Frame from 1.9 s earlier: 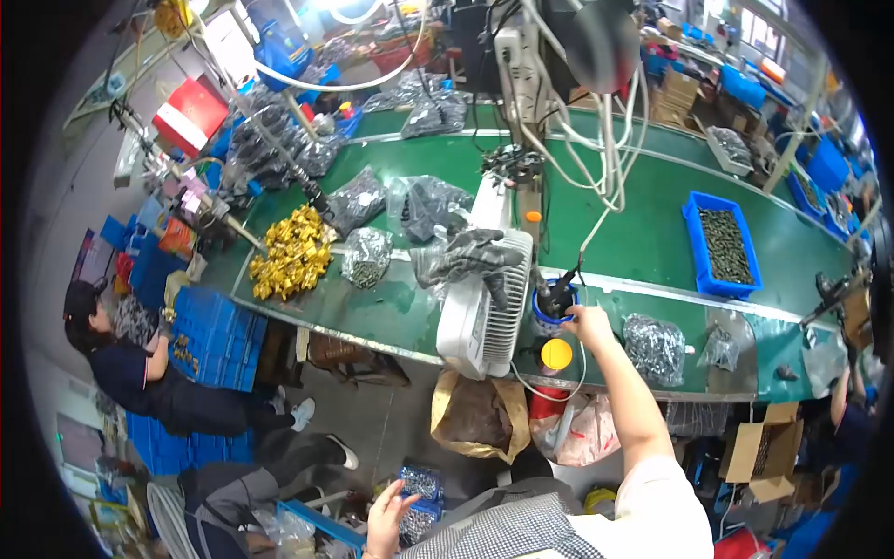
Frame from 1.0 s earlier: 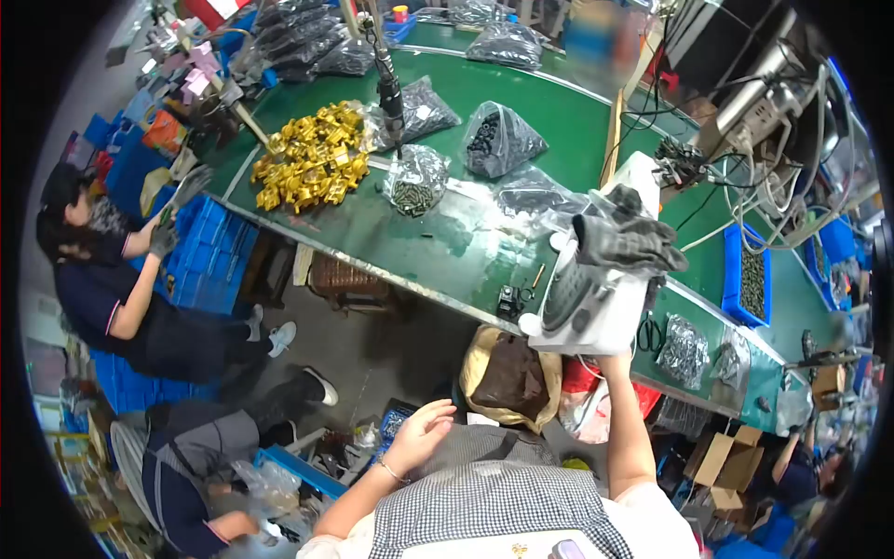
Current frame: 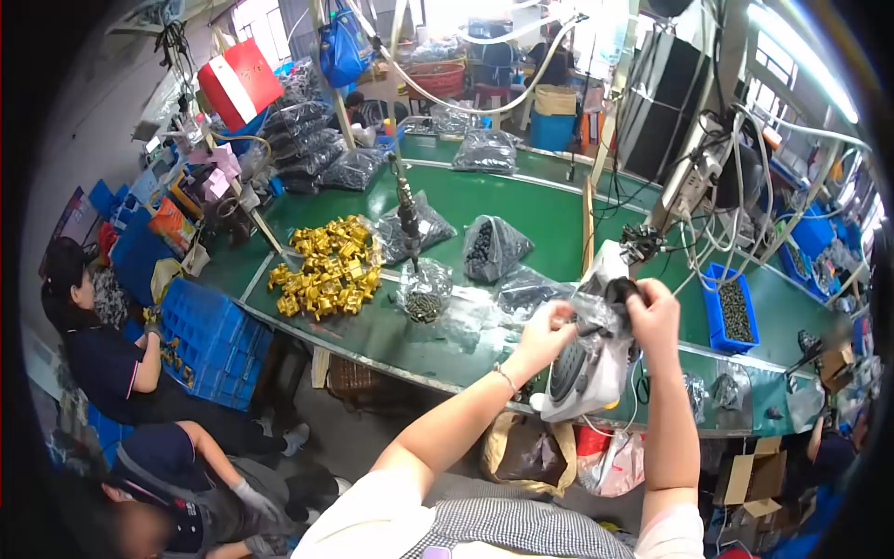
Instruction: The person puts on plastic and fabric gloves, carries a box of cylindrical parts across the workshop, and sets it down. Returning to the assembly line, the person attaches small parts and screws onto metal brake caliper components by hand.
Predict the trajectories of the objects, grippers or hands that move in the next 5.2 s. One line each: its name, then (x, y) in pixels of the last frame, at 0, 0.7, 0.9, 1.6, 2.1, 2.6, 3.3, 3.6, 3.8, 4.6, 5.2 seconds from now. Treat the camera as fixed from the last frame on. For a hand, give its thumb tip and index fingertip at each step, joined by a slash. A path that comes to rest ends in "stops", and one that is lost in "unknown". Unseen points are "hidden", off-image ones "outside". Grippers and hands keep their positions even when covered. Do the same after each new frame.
grey fabric glove with open fingertips: (619, 300) (695, 307) (695, 306) (609, 301) (615, 315) stops
clear plastic glove: (591, 310) (603, 306) (577, 284) (575, 351) (495, 434) (510, 441) (524, 449) (519, 469) (514, 479) (531, 475) (504, 459)
clear plastic glove: (587, 307) (595, 300) (574, 283) (571, 351) (487, 435) (478, 448) (446, 428) hidden hidden hidden hidden
left hand: (571, 327)/(569, 308) (616, 323)/(614, 305) (584, 298)/(588, 293) (584, 342)/(579, 338) (485, 410)/(487, 408) (457, 422)/(458, 426) (446, 440)/(449, 439) (523, 468)/(523, 458) (518, 468)/(521, 458) (509, 477)/(502, 468) (498, 432)/(504, 432)
right hand: (630, 295)/(632, 295) (722, 291)/(719, 290) (722, 292)/(717, 293) (615, 319)/(623, 308) (528, 421)/(525, 399) (530, 434)/(529, 434) (554, 447)/(553, 432) (545, 458)/(542, 436) (524, 462)/(518, 451) (542, 450)/(539, 452) (528, 470)/(529, 447)

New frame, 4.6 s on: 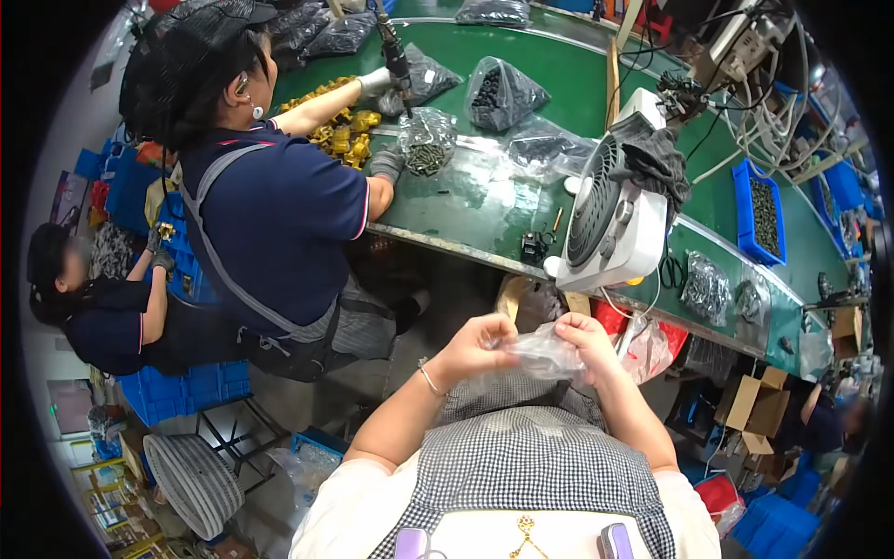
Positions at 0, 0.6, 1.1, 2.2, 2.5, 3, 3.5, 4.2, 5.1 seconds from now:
clear plastic glove: (542, 354) (515, 332) (454, 300) (536, 281) (550, 294) (518, 380) (534, 423) (577, 356) hidden
clear plastic glove: hidden hidden hidden (475, 333) (479, 329) hidden hidden hidden (528, 372)
left hand: (517, 359)/(509, 346) (504, 298)/(512, 299) (508, 329)/(512, 320) (545, 328)/(535, 312) (558, 365)/(569, 353) (557, 344)/(571, 353) (613, 358)/(614, 337) (624, 332)/(623, 323) (568, 334)/(564, 322)
right hand: (557, 325)/(554, 327) (540, 350)/(542, 321) (516, 354)/(502, 343) (597, 259)/(550, 228) (624, 270)/(569, 233) (605, 372)/(508, 376) (615, 393)/(543, 463) (639, 416)/(552, 332) (667, 273)/(671, 182)

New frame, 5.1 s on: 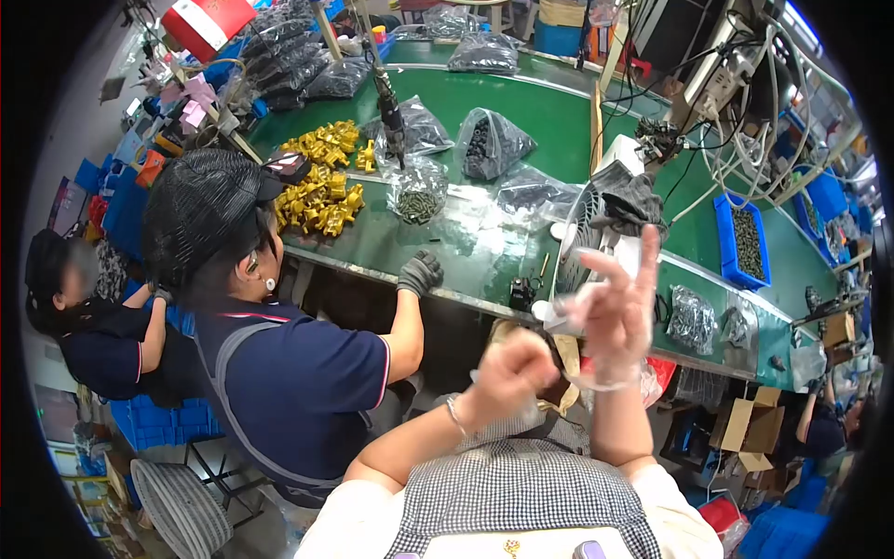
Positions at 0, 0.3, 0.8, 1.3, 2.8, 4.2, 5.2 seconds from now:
clear plastic glove: (517, 408) (516, 364) (535, 356) (541, 330) (484, 301) (581, 461) hidden
left hand: (553, 373)/(549, 362) (507, 321)/(506, 304) (536, 413)/(552, 408) (538, 391)/(539, 313) (490, 281)/(503, 248) (506, 483)/(600, 529) (568, 431)/(602, 396)
right hand: (638, 313)/(644, 229) (536, 378)/(543, 354) (560, 368)/(563, 357) (548, 398)/(551, 388) (486, 384)/(485, 376) (502, 432)/(494, 408) (595, 212)/(606, 190)

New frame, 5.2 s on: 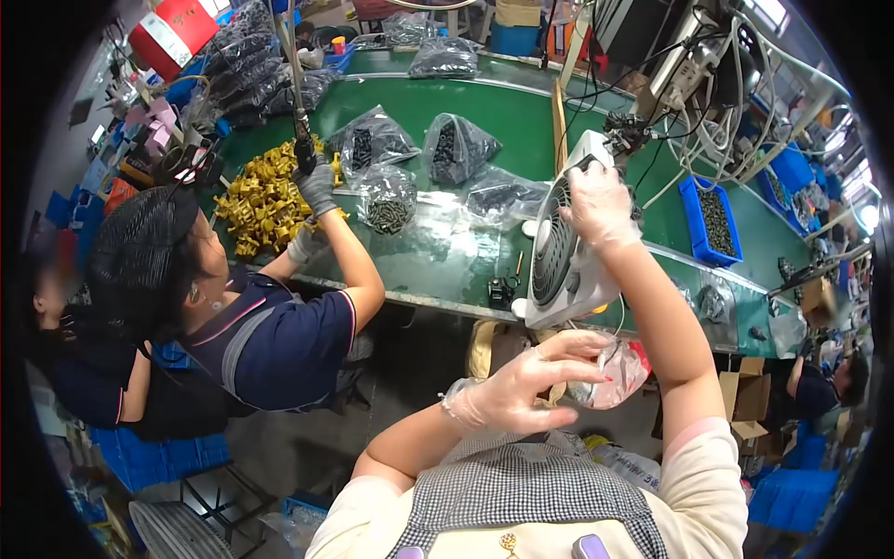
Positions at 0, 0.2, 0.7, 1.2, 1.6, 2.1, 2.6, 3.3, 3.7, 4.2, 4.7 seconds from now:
grey fabric glove with open fingertips: (612, 189) (593, 193) (714, 193) (656, 374) (657, 369) (713, 369) hidden hidden hidden hidden hidden
grey fabric work glove: (600, 195) (600, 195) (600, 195) (600, 195) (600, 195) (600, 195) (600, 200) (538, 346) (495, 380) (513, 395) (496, 366)
left hand: (575, 419)/(604, 380) (570, 382)/(583, 362) (585, 306)/(595, 294) (662, 345)/(663, 345) (659, 361)/(662, 355) (684, 432)/(694, 427) (645, 351)/(658, 338) (523, 357)/(521, 309) (498, 375)/(488, 359) (520, 421)/(529, 412) (511, 394)/(506, 357)
right hand: (571, 206)/(580, 184) (586, 192)/(588, 177) (747, 166)/(743, 174) (679, 401)/(690, 385) (632, 400)/(626, 392) (735, 360)/(724, 328) (617, 173)/(621, 150) (556, 351)/(554, 329) (515, 390)/(514, 382) (533, 401)/(537, 395) (522, 403)/(530, 402)

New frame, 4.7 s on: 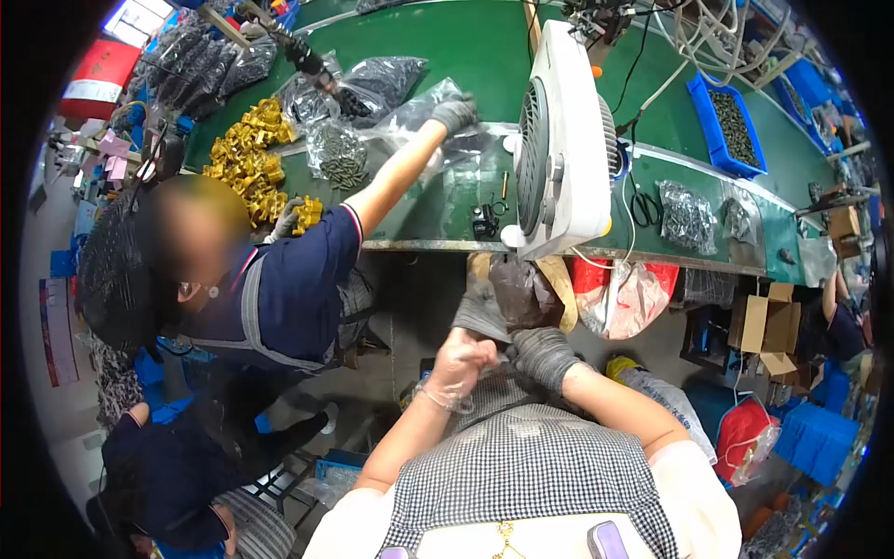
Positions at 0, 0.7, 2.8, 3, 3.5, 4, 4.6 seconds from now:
grey fabric work glove: (483, 310) (434, 323) hidden hidden hidden hidden hidden
left hand: (489, 351)/(486, 304) (377, 305)/(426, 279) (519, 354)/(545, 349) (436, 367)/(481, 335) (481, 342)/(495, 306) (452, 293)/(482, 324) (416, 344)/(462, 286)
right hand: (512, 353)/(522, 351) (465, 395)/(467, 386) (517, 332)/(528, 334) (462, 351)/(454, 341) (443, 382)/(435, 372) (485, 347)/(469, 340) (488, 372)/(470, 352)

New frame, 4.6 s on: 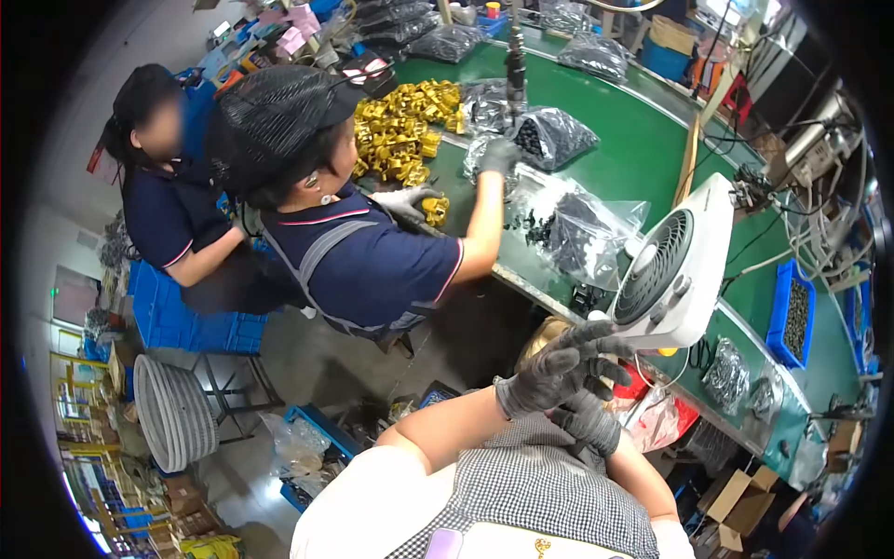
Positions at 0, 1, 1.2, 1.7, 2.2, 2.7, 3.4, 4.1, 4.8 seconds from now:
left hand: (568, 352)/(611, 330) (550, 376)/(560, 370) (555, 319)/(559, 315) (581, 226)/(588, 222) (628, 255)/(631, 238) (644, 293)/(651, 278) (625, 276)/(631, 253) (606, 265)/(608, 242) (612, 255)/(616, 237)
right hand: (551, 411)/(547, 389) (575, 381)/(574, 377) (559, 342)/(559, 340) (527, 291)/(540, 286) (551, 323)/(551, 308) (555, 370)/(568, 324) (522, 339)/(542, 308) (508, 343)/(530, 296) (511, 335)/(535, 290)

